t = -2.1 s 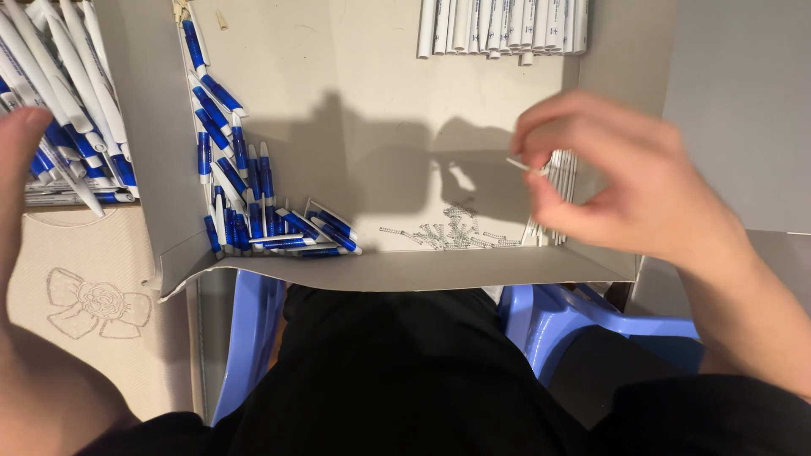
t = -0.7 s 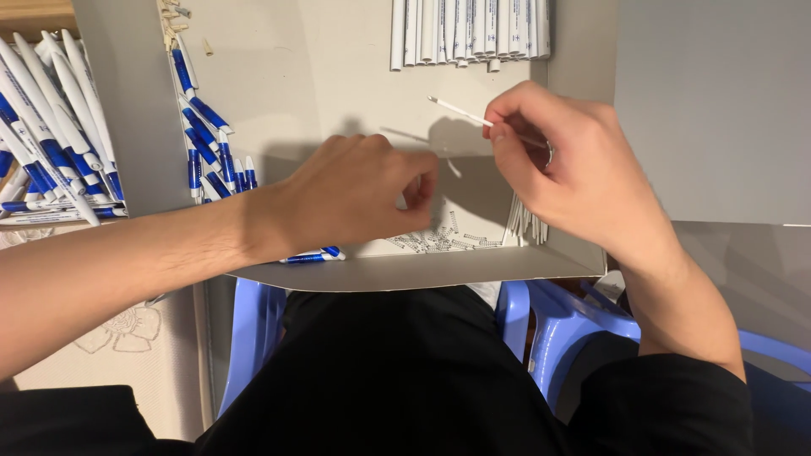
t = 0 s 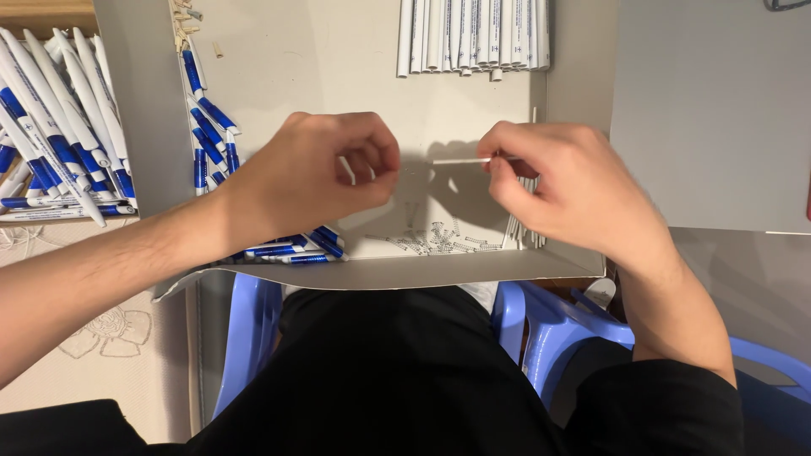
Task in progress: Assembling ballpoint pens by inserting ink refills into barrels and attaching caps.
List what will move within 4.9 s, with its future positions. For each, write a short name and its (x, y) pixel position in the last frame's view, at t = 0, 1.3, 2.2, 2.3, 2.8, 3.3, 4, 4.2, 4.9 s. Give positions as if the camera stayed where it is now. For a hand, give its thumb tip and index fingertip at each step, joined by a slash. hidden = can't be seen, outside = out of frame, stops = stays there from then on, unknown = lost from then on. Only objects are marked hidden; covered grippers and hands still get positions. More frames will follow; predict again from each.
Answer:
thin white ink refill: (482, 161) (467, 171) (495, 182) (497, 180) (484, 171) (501, 163) (495, 170) (495, 172) (515, 161)
small metal spring: (397, 175) (424, 166) (458, 179) (457, 177) (455, 169) (453, 160) (456, 167) (455, 169) (469, 159)
left hand: (390, 183)/(394, 184) (427, 186)/(424, 168) (463, 200)/(448, 191) (451, 200)/(434, 194) (440, 180)/(448, 191) (408, 110)/(395, 159) (445, 175)/(407, 160) (433, 163)/(403, 165) (467, 171)/(392, 163)
right hand: (502, 163)/(491, 170) (480, 176)/(451, 166) (483, 182)/(468, 172) (484, 179)/(469, 175) (484, 171)/(471, 165) (479, 167)/(476, 163) (485, 171)/(473, 170) (485, 171)/(472, 170) (485, 161)/(489, 165)

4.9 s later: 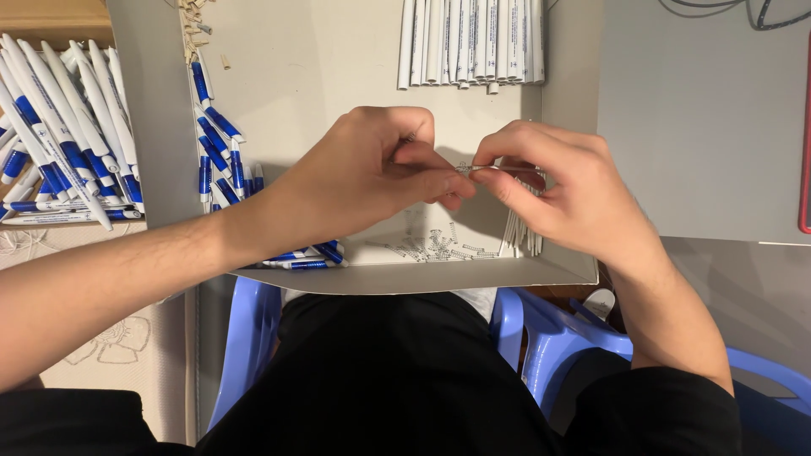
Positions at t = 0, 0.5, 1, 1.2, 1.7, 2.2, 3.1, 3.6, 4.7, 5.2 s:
thin white ink refill: (509, 170) (496, 187) (510, 172) (513, 170) (498, 174) (502, 178) (510, 178) (514, 191) (514, 177) (511, 180)
small metal spring: (465, 167) (460, 185) (466, 178) (471, 175) (464, 172) (468, 178) (467, 177) (467, 187) (470, 175) (466, 178)
left hand: (463, 178)/(392, 170) (443, 174)/(405, 175) (465, 191)/(405, 177) (464, 183)/(397, 174) (439, 176)/(424, 184) (461, 183)/(411, 174) (459, 178)/(414, 172) (439, 153)/(446, 184) (462, 175)/(455, 171) (452, 178)/(412, 190)
right hand: (481, 169)/(484, 174) (486, 174)/(468, 185) (486, 175)/(478, 173) (489, 166)/(482, 175) (495, 165)/(484, 181) (491, 169)/(478, 183) (474, 185)/(475, 178) (490, 181)/(477, 193) (487, 171)/(474, 174) (484, 175)/(476, 182)

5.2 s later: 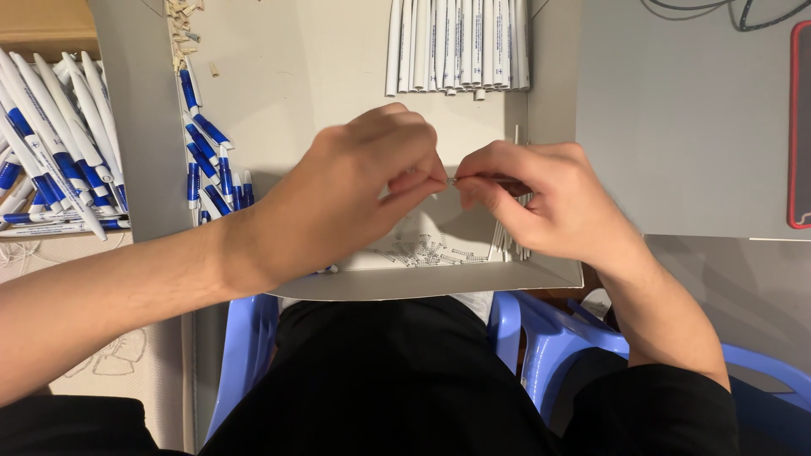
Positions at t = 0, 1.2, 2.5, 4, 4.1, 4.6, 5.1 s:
thin white ink refill: (497, 181) (503, 186) (478, 221) (441, 231) (440, 227) (440, 214) (451, 223)
small metal spring: (451, 180) (456, 176) (423, 220) (391, 228) (396, 221) (407, 214) (416, 218)
left hand: (437, 180)/(396, 193) (448, 176)/(383, 178) (377, 217)/(381, 231) (363, 208)/(312, 221) (360, 199)/(307, 213) (375, 223)/(360, 242) (369, 202)/(341, 184)
right hand: (470, 177)/(463, 184) (488, 175)/(468, 192) (445, 213)/(449, 230) (407, 204)/(416, 222) (410, 200)/(415, 220) (402, 224)/(402, 209) (415, 205)/(422, 220)

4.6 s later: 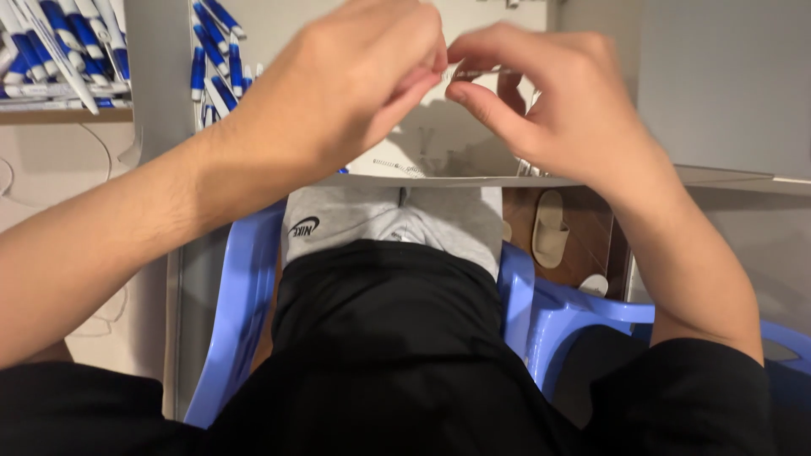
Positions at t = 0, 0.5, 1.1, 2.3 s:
thin white ink refill: (497, 71) (508, 82) (549, 4) (533, 6)
small metal spring: (459, 75) (468, 78) (516, 0) (488, 5)
left hand: (427, 70)/(417, 73) (413, 68)/(384, 43) (426, 67)/(410, 71) (438, 29)/(445, 20)
right hand: (452, 86)/(453, 69) (469, 63)/(476, 79) (526, 7)/(513, 8) (525, 8)/(500, 9)

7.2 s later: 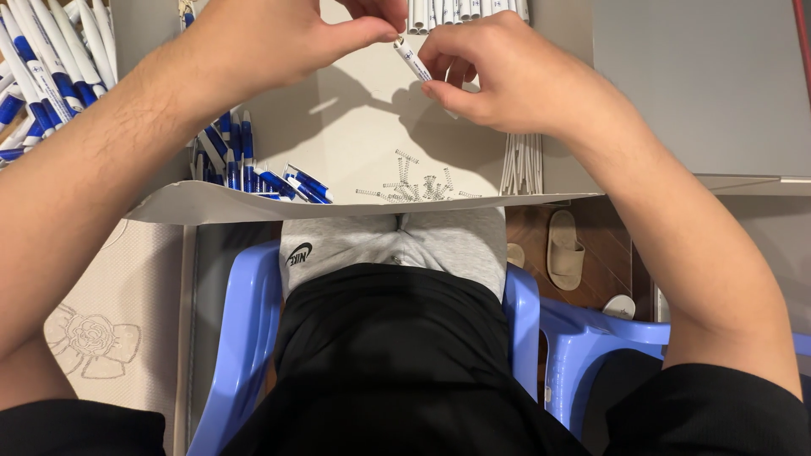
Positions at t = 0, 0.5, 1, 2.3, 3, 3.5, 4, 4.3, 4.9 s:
white pen barrel: (423, 73) (424, 74) (424, 75) (426, 78) (423, 73) (422, 60) (426, 73) (425, 74) (427, 52)
small beige click plunger: hidden hidden (398, 39) (406, 42) (403, 39) (396, 28) (392, 47) (389, 54) hidden
blue and white pen cap: hidden hidden hidden hidden (216, 34) (331, 26) (340, 36) (349, 47) (349, 59)
right hand: (430, 88)/(433, 82) (431, 91)/(433, 85) (431, 89)/(431, 83) (431, 89)/(437, 84) (429, 87)/(435, 84) (431, 75)/(432, 79) (425, 78)/(434, 89) (425, 81)/(419, 83) (418, 61)/(393, 50)

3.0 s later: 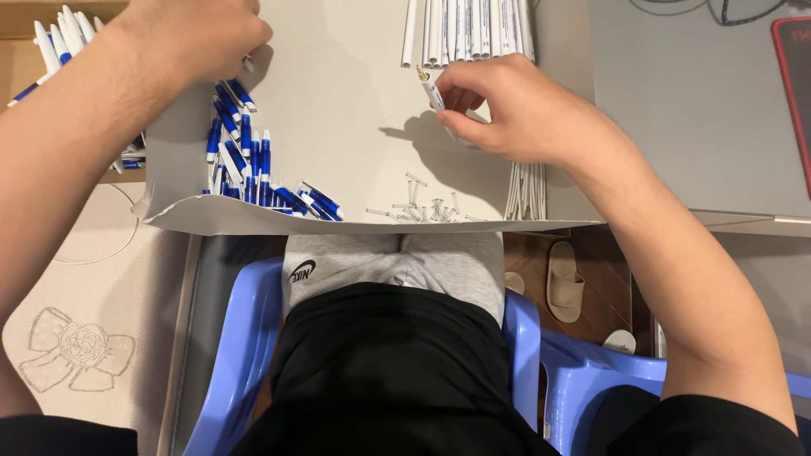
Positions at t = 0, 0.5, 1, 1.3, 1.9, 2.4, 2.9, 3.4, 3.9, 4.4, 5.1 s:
white pen barrel: (438, 104) (439, 93) (441, 105) (441, 105) (444, 86) (446, 87) (441, 95) stops
small beige click plunger: (422, 73) (417, 64) (411, 80) (408, 86) hidden hidden hidden hidden hidden hidden hidden
blue and white pen cap: (247, 61) (362, 60) (368, 69) (375, 78) (373, 89) (374, 88) (372, 97) stops
left hand: (227, 40)/(232, 41) (337, 66)/(347, 44) (351, 78)/(355, 63) (358, 88)/(362, 74) (360, 99)/(367, 86) (365, 98)/(364, 83) (365, 109)/(373, 98) stops
right hand: (444, 117)/(449, 115) (446, 107)/(447, 110) (441, 109)/(448, 119) (441, 111)/(435, 113) (436, 94)/(412, 83) (435, 98)/(425, 81) (431, 94)/(428, 106) (430, 97)/(432, 103) stops

